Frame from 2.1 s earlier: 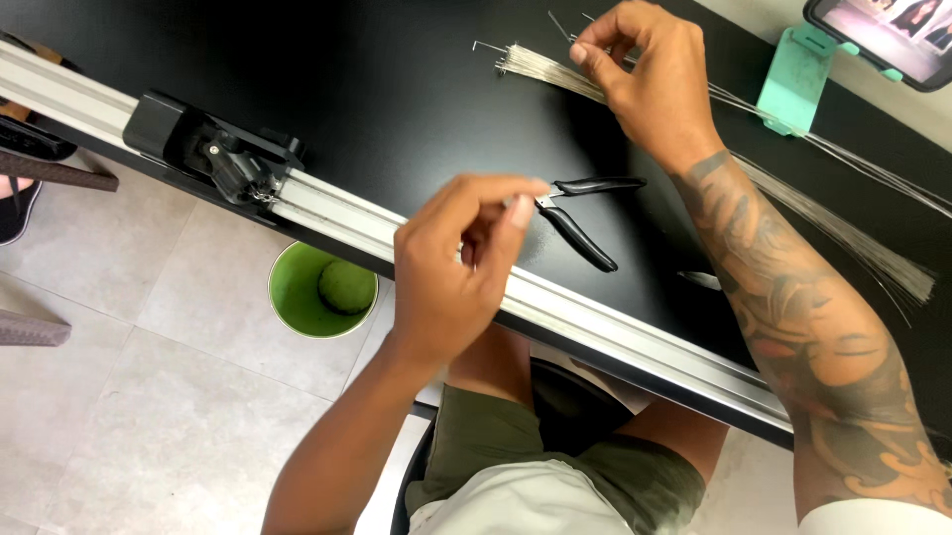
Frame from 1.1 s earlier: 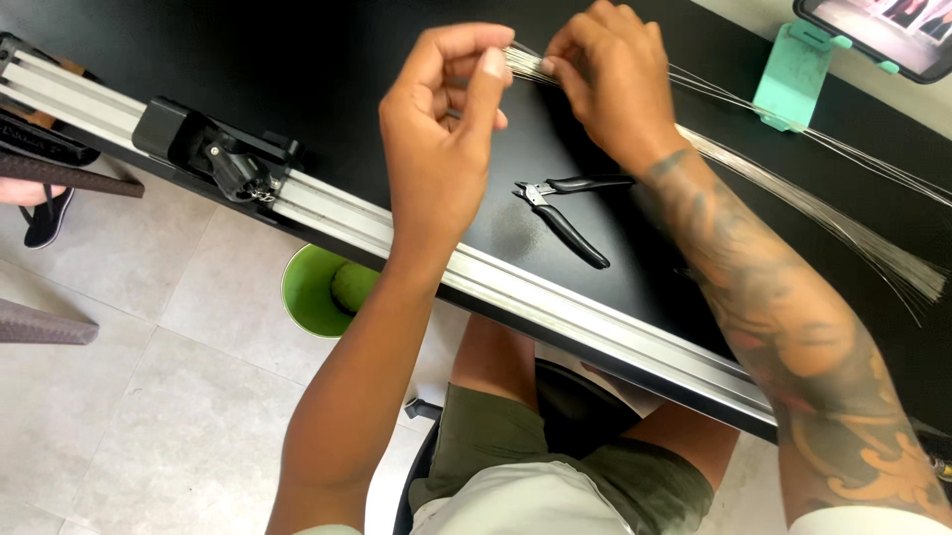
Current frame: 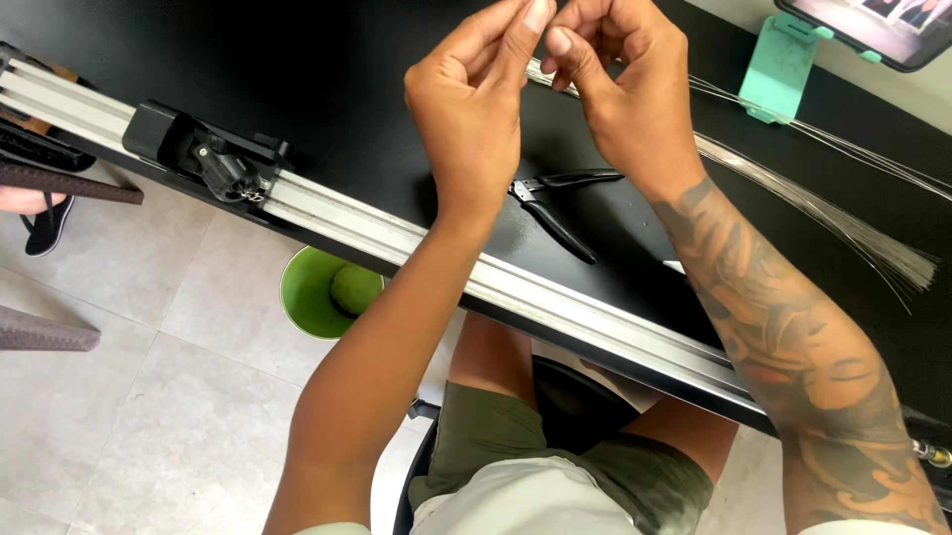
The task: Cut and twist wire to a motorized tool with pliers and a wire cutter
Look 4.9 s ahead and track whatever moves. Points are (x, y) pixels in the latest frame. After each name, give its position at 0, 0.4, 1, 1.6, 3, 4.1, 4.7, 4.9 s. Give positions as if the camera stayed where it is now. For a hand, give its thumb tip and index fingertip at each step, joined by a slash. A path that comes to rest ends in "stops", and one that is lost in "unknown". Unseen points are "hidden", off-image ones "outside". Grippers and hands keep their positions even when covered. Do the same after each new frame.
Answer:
silver wire strands with bent end: (711, 89) hidden hidden (676, 419) hidden (327, 263) (334, 279) (350, 299)
left hand: (538, 12)/outside (235, 131)/(215, 133) unknown
right hand: (549, 24)/(557, 43) (690, 75)/(673, 84) (776, 217)/(788, 198) (666, 471)/(721, 393) (390, 249)/(395, 247) (290, 194)/(279, 204) (306, 178)/(286, 161) (293, 166)/(296, 159)

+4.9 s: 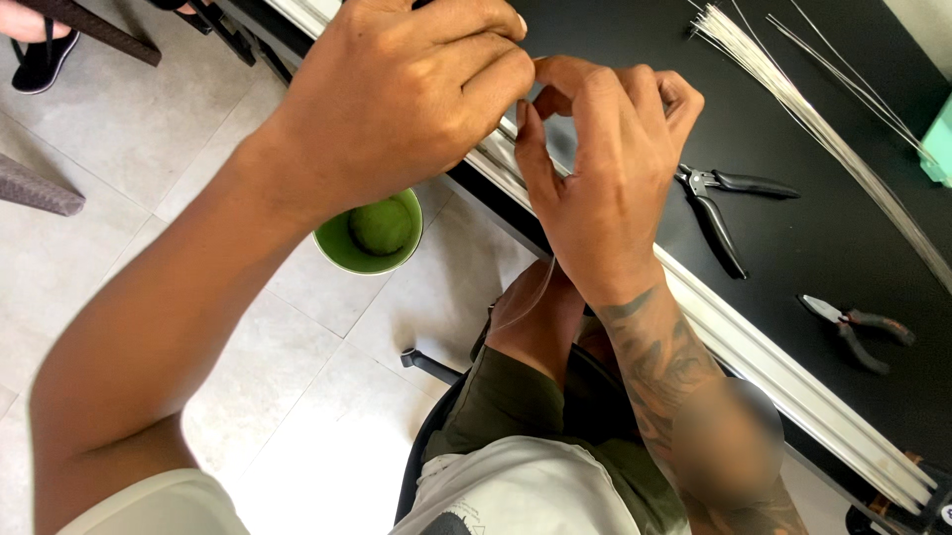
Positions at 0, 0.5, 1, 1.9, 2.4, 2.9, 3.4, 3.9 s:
silver wire strands with bent end: (550, 272) (591, 282) (529, 218) (541, 220) (527, 220) (534, 230) (593, 251) (596, 270)
flat-nose pliers with dark handles: (848, 321) (848, 321) (848, 321) (700, 186) (563, 142) (572, 147) (586, 128) (593, 120)
left hand: (500, 24)/(476, 91) (544, 72)/(479, 100) (501, 71)/(498, 99) (498, 111)/(494, 111) (502, 95)/(475, 111) (485, 97)/(461, 118) (419, 76)/(457, 111) (470, 70)/(472, 121)
right hand: (535, 93)/(542, 85) (540, 98)/(544, 110) (736, 158)/(725, 163) (697, 209)/(677, 152) (600, 154)/(552, 106) (549, 161)/(579, 142) (567, 159)/(559, 175) (535, 131)/(547, 127)

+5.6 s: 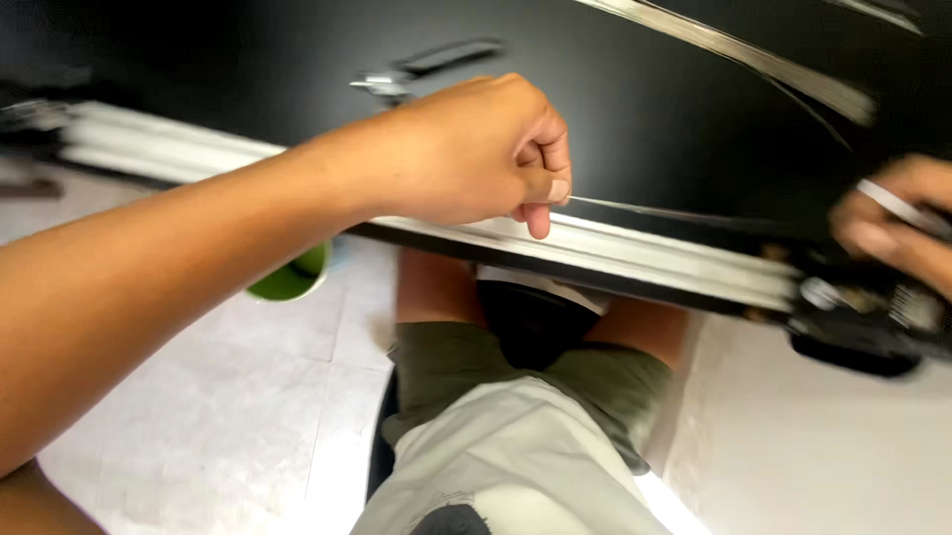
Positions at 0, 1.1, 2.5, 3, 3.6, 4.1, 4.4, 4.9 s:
silver wire strands with bent end: (580, 199) (710, 277) (723, 258) (667, 255) (652, 252) (670, 256) (659, 256) (686, 257)
flat-nose pliers with dark handles: (919, 217) (858, 244) (858, 244) (858, 244) (858, 244) (819, 236) (803, 221) (797, 364)
left hand: (531, 191)/(539, 220) (834, 304)/(829, 326) outside/(894, 316) (884, 286)/(861, 294) (864, 282)/(842, 291) (862, 290)/(834, 302) (858, 290)/(834, 301) (860, 304)/(837, 297)
right hand: (854, 259)/(852, 243) (871, 302)/(850, 307) (918, 312)/(893, 313) (844, 297)/(862, 300) (867, 305)/(848, 298) (846, 234)/(852, 221) (813, 245)/(840, 220) (806, 370)/(765, 380)

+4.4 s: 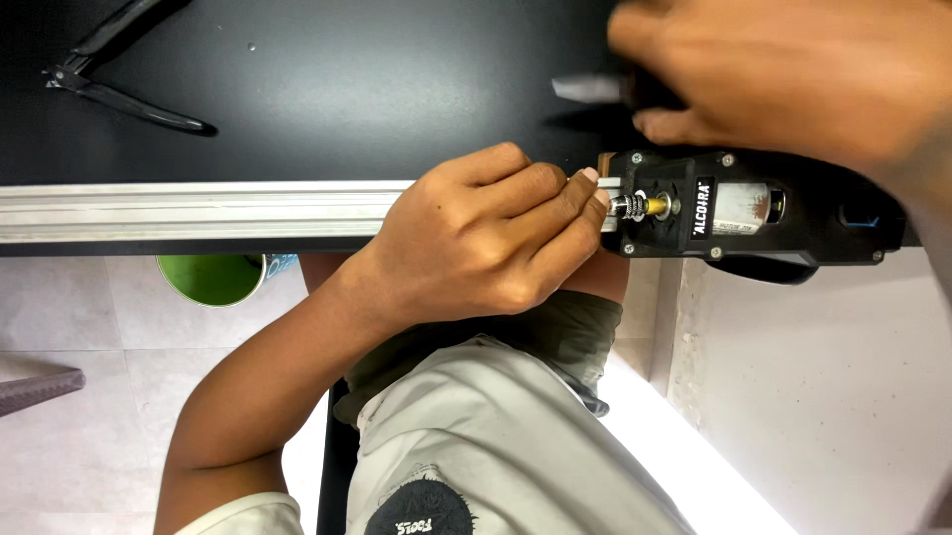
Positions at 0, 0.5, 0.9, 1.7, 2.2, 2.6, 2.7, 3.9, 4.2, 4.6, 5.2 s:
silver wire strands with bent end: (283, 210) (300, 205) (304, 206) (294, 207) (416, 232) (409, 224) (436, 225) hidden hidden hidden hidden
flat-nose pliers with dark handles: (632, 91) (589, 293) (566, 279) (565, 288) (530, 280) (554, 273) (557, 274) (462, 0) outside stops
left hand: (598, 187)/(585, 207) (597, 207)/(590, 201) (584, 236)/(591, 198) (597, 218)/(586, 205) (615, 231)/(602, 256) (591, 192)/(590, 248) (605, 218)/(598, 251) (793, 489)/(778, 474) unknown
right hand: (652, 120)/(680, 76) (587, 301)/(570, 316) (575, 278)/(542, 290) (567, 272)/(537, 274) (552, 275)/(505, 289) (560, 274)/(532, 289) (561, 271)/(532, 289) (742, 8)/outside unknown

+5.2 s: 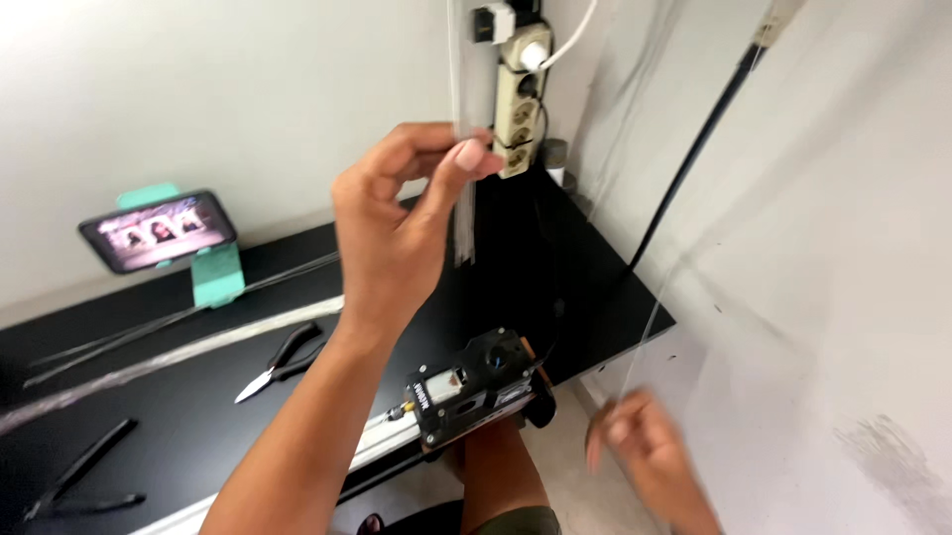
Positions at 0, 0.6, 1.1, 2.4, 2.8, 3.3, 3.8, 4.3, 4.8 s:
hair-thin wire strand: (649, 327) (531, 423) (415, 518) (375, 445) (360, 435) stops
left hand: (477, 143)/(485, 143) outside outside/(268, 529) (356, 457)/(370, 452) (350, 446)/(363, 442) (353, 446)/(363, 441) (355, 445)/(365, 441) (363, 440)/(372, 434) (367, 439)/(373, 435)
right hand: (623, 426)/(617, 440) outside (536, 460)/(543, 459) (369, 437)/(388, 411) (361, 432)/(380, 409) (370, 427)/(376, 419) (361, 430)/(379, 418) (366, 431)/(374, 409) (380, 420)/(381, 418)

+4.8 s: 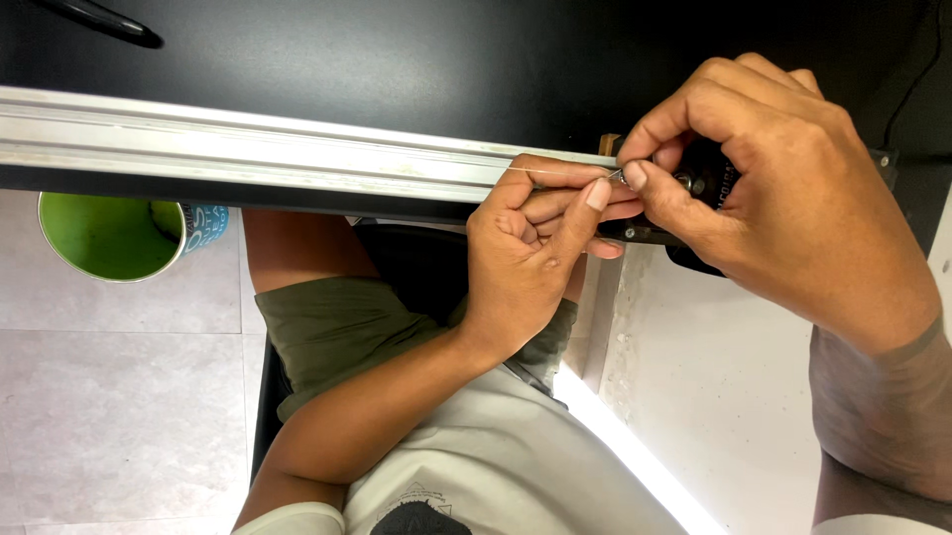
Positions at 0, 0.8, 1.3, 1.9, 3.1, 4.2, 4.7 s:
hair-thin wire strand: (583, 174) (585, 174) (580, 171) (582, 175) (608, 192) (626, 184) (615, 227)
left hand: (604, 190)/(601, 183) (607, 194)/(605, 184) (602, 192)/(600, 183) (598, 199)/(601, 190) (592, 215)/(593, 207) (619, 196)/(630, 179) (597, 257)/(602, 254)
right hand: (630, 169)/(639, 168) (638, 164)/(642, 164) (635, 159)/(644, 166) (637, 167)/(647, 170) (630, 158)/(643, 152) (783, 266)/(803, 199) (804, 363)/(815, 297)

